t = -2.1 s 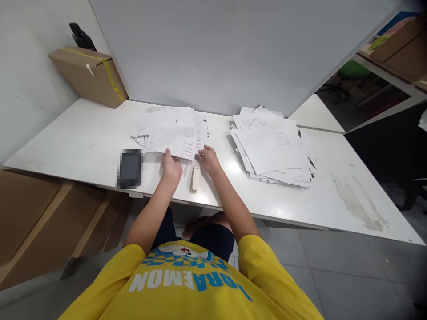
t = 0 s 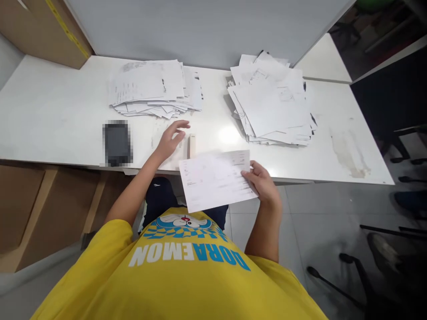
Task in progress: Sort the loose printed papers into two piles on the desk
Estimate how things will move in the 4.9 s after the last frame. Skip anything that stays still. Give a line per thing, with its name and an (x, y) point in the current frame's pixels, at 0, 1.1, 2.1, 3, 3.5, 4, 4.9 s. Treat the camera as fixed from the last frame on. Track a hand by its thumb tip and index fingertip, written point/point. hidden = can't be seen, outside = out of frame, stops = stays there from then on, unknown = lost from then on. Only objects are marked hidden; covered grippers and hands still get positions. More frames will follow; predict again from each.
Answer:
white printed form sheets: (217, 180) (218, 181) (269, 108) stops
white sheets with faint print: (145, 82) (145, 82) (145, 82) (145, 82) (145, 94) (147, 91) (215, 105)
left hand: (188, 132)/(186, 127) (196, 141)/(192, 142) (195, 138)/(199, 127) (190, 139)/(194, 139) unknown
right hand: (242, 169)/(245, 167) (241, 178)/(242, 175) (284, 119)/(288, 119) (157, 108)/(157, 100) (164, 117)/(161, 117) (164, 112)/(161, 114) (238, 119)/(240, 127)

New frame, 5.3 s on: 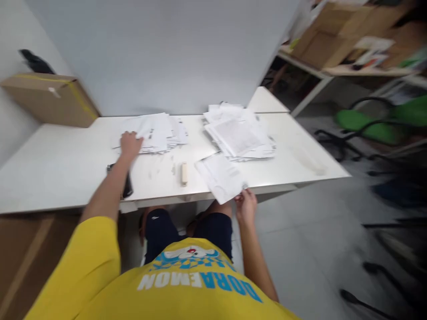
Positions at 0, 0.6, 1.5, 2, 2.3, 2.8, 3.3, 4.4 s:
white sheets with faint print: (222, 176) (217, 184) (248, 176) (246, 173) (236, 170) (214, 203) (208, 201) (234, 167)
left hand: (141, 137)/(134, 135) (216, 192)/(211, 185) (217, 180)/(206, 160) (216, 180)/(218, 173) (213, 180)/(211, 173) (190, 206)/(180, 193) (183, 203)/(178, 189) (181, 188)/(189, 181)
right hand: (241, 189)/(245, 191) (244, 195)/(238, 192) (256, 175)/(264, 174) (253, 173)/(259, 168) (249, 174)/(252, 173) (237, 198)/(236, 196) (229, 197)/(229, 194) (255, 168)/(257, 166)

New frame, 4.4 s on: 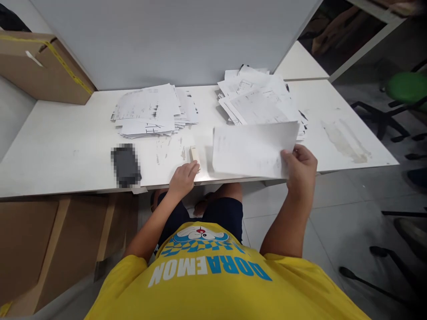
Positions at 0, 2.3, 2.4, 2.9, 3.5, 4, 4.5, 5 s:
white sheets with faint print: (254, 150) (263, 113) stops
white printed sheets with black ink marks: (145, 105) (145, 105) (145, 105) (142, 112) (169, 127) (209, 115) (201, 119) (203, 119)
left hand: (191, 174)/(200, 166) (144, 152)/(135, 126) (164, 140)/(158, 123) (166, 130)/(166, 123) (174, 137)/(181, 128) (170, 134)/(171, 118) (176, 132)/(167, 116) (181, 134)/(167, 115)
right hand: (282, 151)/(283, 149) (240, 140)/(248, 110) (224, 136)/(224, 117) (208, 141)/(207, 133) (208, 138)/(203, 132) (212, 125)/(212, 121) (217, 126)/(218, 124) (218, 127)/(219, 123)

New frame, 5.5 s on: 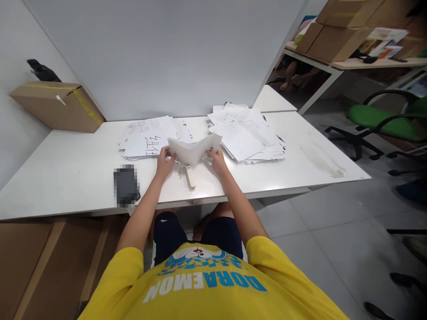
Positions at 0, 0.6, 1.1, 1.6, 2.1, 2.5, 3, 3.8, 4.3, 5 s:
white printed sheets with black ink marks: (194, 149) (189, 147) (188, 144) (188, 145) (188, 142) (214, 146) (224, 200) (225, 201) (224, 194) (221, 192)
left hand: (175, 153)/(171, 148) (177, 152)/(169, 146) (172, 149)/(168, 150) (172, 149)/(167, 151) (171, 150)/(168, 151) (174, 157)/(181, 157) (195, 172)/(195, 165) (197, 174)/(194, 161) (198, 168)/(193, 155) (195, 169)/(194, 155)

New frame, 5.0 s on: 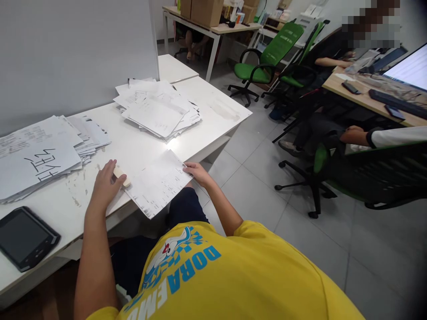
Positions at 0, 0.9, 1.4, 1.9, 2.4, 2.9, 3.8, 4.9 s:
white printed sheets with black ink marks: (157, 182) (162, 183) (170, 115) (173, 116) (166, 109) stops
white sheets with large handwritten characters: (37, 164) (37, 164) (37, 164) (37, 164) (37, 164) (42, 175) (35, 173) (39, 167)
left hand: (125, 173)/(118, 159) (124, 175)/(120, 162) (117, 174)/(113, 164) (115, 176)/(117, 169) (96, 177)/(98, 169) (76, 182)/(72, 168) (46, 171)/(37, 164) (44, 163)/(40, 162)
right hand: (182, 169)/(178, 167) (186, 170)/(183, 169) (182, 133)/(186, 131) (191, 125)/(191, 127) (184, 129)/(183, 136) (177, 136)/(175, 134) stops

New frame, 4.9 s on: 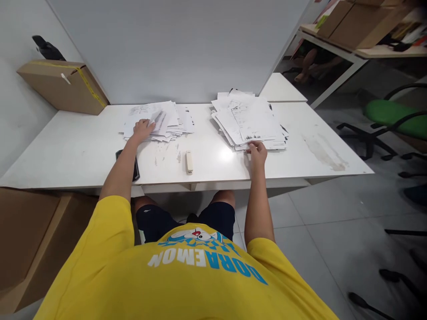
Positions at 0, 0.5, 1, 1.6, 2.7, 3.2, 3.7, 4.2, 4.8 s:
white sheets with large handwritten characters: (151, 124) (174, 134) (210, 150) (225, 128) (212, 185) (214, 183) (249, 152) (250, 121) (240, 128)

